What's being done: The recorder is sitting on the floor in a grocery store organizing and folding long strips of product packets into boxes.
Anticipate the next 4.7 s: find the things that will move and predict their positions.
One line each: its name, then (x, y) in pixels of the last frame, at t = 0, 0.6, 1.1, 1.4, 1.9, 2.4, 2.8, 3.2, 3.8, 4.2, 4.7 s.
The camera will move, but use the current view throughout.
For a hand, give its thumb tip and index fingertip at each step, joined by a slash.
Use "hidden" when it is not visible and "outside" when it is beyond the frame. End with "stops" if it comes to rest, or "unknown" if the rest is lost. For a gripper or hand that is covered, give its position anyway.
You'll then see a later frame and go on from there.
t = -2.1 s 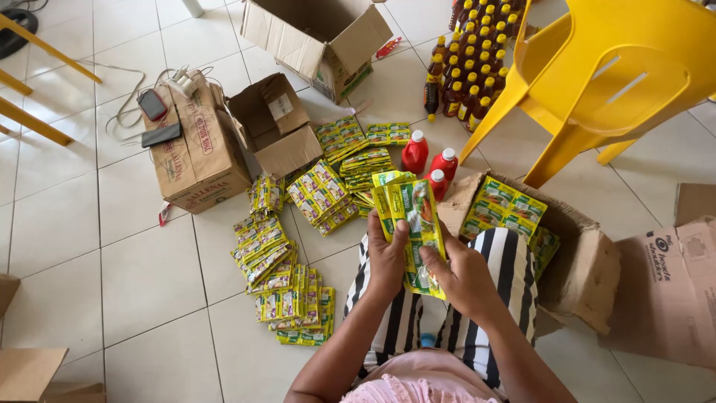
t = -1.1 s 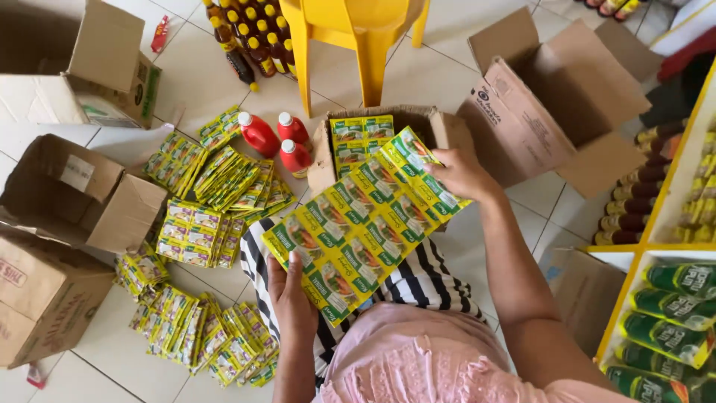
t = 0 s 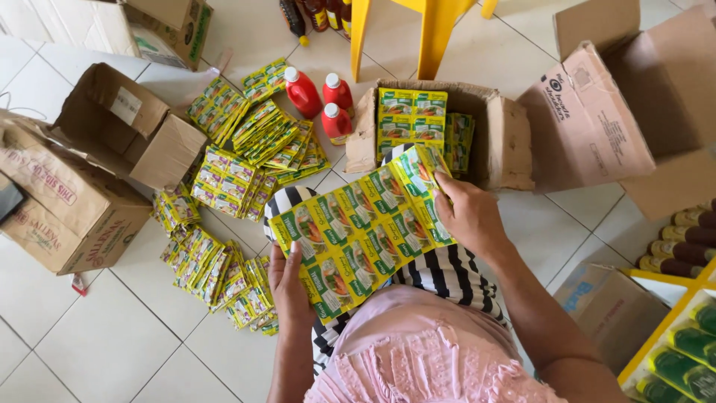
yellow-green seasoning packet strip: (364, 233) (384, 231) (361, 240) (368, 239) (376, 247) (356, 217) (345, 212) (325, 217) (305, 257) (371, 232) (379, 229)
left hand: (293, 246)/(292, 230) (313, 251)/(313, 231) (307, 254)/(304, 234) (310, 250)/(312, 236) (285, 218)/(284, 197) (316, 203)/(352, 187) (279, 212)/(325, 190) (262, 242)/(278, 193) (277, 273)/(285, 251) (340, 227)/(344, 212) (371, 252)/(360, 215)
right hand: (434, 193)/(435, 172) (449, 200)/(441, 175) (403, 208)/(416, 180) (407, 208)/(414, 182) (437, 214)/(400, 200) (361, 205)/(340, 188) (353, 194)/(350, 158) (322, 212)/(323, 148) (339, 209)/(335, 190) (406, 221)/(376, 210) (398, 228)/(391, 201)

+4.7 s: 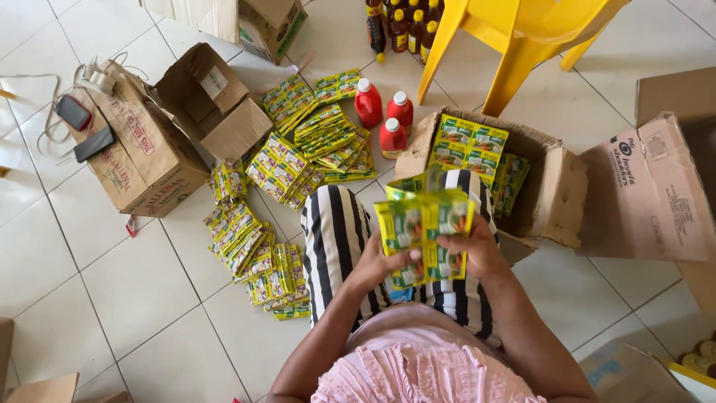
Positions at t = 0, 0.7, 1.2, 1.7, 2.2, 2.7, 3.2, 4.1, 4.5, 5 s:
yellow-green seasoning packet strip: (425, 237) (490, 205) (523, 165) (529, 164) (520, 166) hidden hidden hidden hidden hidden
yellow-purple seasoning packet strip: (243, 243) (243, 243) (243, 243) (243, 243) (243, 243) (243, 243) (243, 243) (262, 245) (257, 233) (271, 186)
left hand: (417, 256)/(410, 220) (459, 208)/(448, 182) (451, 198)/(454, 194) (455, 199)/(460, 196) (446, 201)/(451, 197) (376, 168)/(386, 162) (258, 250)/(260, 247) (262, 242)/(265, 249) (254, 240)/(254, 242) (255, 187)/(252, 182)
right hand: (443, 242)/(441, 215) (510, 240)/(508, 207) (524, 180)/(531, 165) (517, 192)/(540, 176) (493, 193)/(499, 175) (491, 140)/(488, 137) (273, 224)/(270, 218) (274, 257)/(268, 248) (272, 216)/(269, 202) (345, 162)/(342, 151)

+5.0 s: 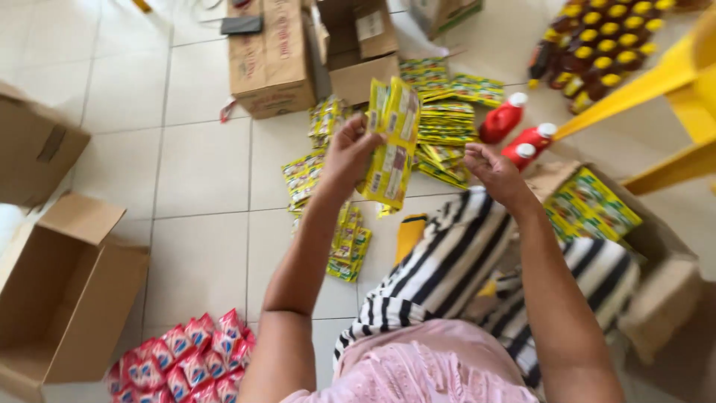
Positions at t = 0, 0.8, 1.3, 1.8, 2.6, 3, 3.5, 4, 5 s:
yellow-purple seasoning packet strip: (390, 142) (599, 241) (505, 257) (431, 235) (436, 241) (490, 260) (450, 245) (481, 264) (487, 266)
left hand: (382, 135)/(382, 129) (475, 105)/(486, 106) (415, 179)/(427, 173) (300, 167)/(322, 154) (291, 160)/(307, 157) (315, 185)/(333, 177) (333, 187)/(345, 184) (366, 204)/(383, 192) (429, 231)/(434, 228)
right hand: (466, 159)/(466, 148) outside (642, 315)/(648, 287) (532, 295)/(551, 285) (584, 311)/(584, 299) (687, 356)/(705, 335) (522, 298)/(547, 276) (609, 327)/(613, 323) (487, 308)/(502, 289)

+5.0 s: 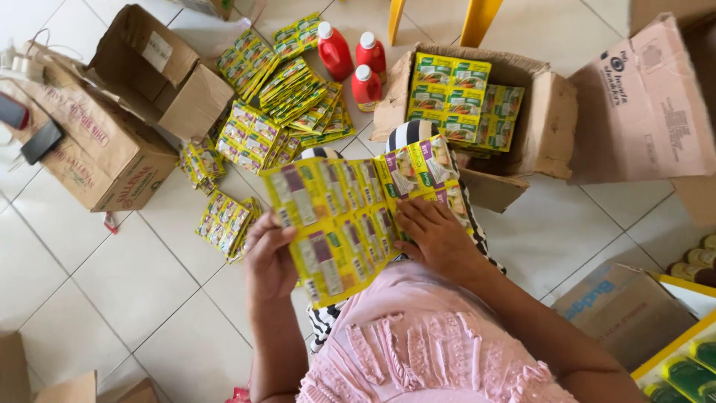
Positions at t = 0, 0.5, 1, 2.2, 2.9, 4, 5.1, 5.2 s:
yellow-purple seasoning packet strip: (364, 215) (436, 188) (421, 193) (445, 178) (382, 189) (396, 184) (416, 188) (425, 184)
left hand: (288, 232)/(288, 227) (438, 164)/(439, 163) (410, 198)/(403, 199) (399, 201)/(409, 188) (361, 191)/(384, 174) (350, 204)/(400, 184) (403, 189)/(417, 172) (405, 181)/(418, 170)
right hand: (399, 242)/(399, 217) (454, 246)/(463, 184) (448, 223)/(450, 199) (506, 187)/(489, 164) (415, 220)/(450, 164) (374, 238)/(381, 188) (444, 175)/(438, 139) (448, 166)/(455, 141)

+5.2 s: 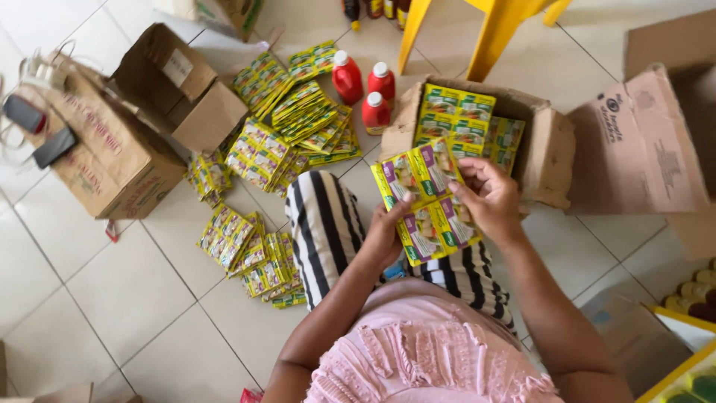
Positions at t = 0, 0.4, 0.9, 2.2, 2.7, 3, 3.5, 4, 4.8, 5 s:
yellow-purple seasoning packet strip: (426, 201) (468, 170) (504, 132) hidden hidden hidden hidden (499, 139) stops
yellow-purple seasoning packet strip: (226, 236) (226, 236) (226, 236) (226, 236) (226, 236) (233, 247) (223, 237) (269, 192) (402, 167) (385, 188)
left hand: (408, 198)/(420, 189) (434, 159)/(433, 160) (447, 165)/(454, 165) (267, 176)/(278, 175) (239, 236)/(243, 232) (245, 252)/(251, 248) (219, 244)/(215, 245) (249, 229)/(243, 198) (352, 180)/(357, 158) (336, 182)/(358, 159)
right hand: (449, 185)/(455, 163) (487, 207)/(479, 190) (503, 159)/(510, 146) (291, 131)/(288, 125) (269, 252)/(261, 246) (247, 259)/(248, 251) (253, 230)/(252, 222) (303, 151)/(302, 141) (468, 116)/(478, 111) (418, 130)/(410, 120)

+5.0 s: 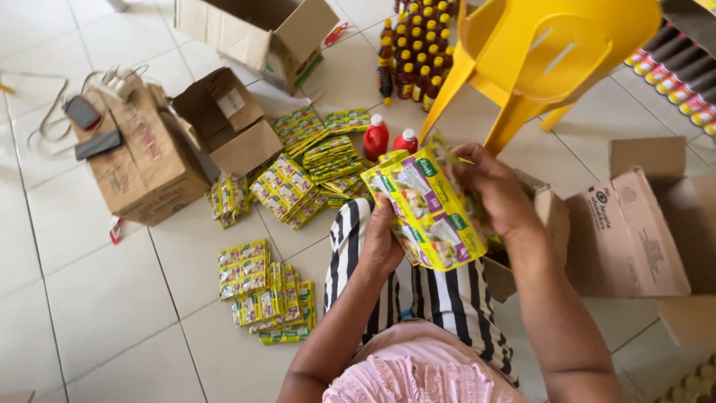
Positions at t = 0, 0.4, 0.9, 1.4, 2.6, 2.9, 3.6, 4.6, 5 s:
yellow-purple seasoning packet strip: (427, 207) (383, 206) (446, 189) (479, 235) (521, 226) (457, 240) (445, 244) (431, 248) (438, 236)
left hand: (382, 199)/(400, 186) (374, 199)/(391, 183) (348, 206)/(356, 200) (379, 244)/(384, 233) (427, 239)/(432, 233) (399, 238)/(406, 233) (378, 246)/(383, 241) (364, 243)/(371, 240) (382, 239)/(390, 237)
right hand: (460, 169)/(455, 160) (399, 223)/(411, 183) (538, 164)/(541, 175) (563, 207)/(577, 220) (596, 218)/(588, 223) (476, 247)/(484, 238) (470, 247)/(482, 229) (444, 289)/(459, 248) (473, 262)/(481, 228)

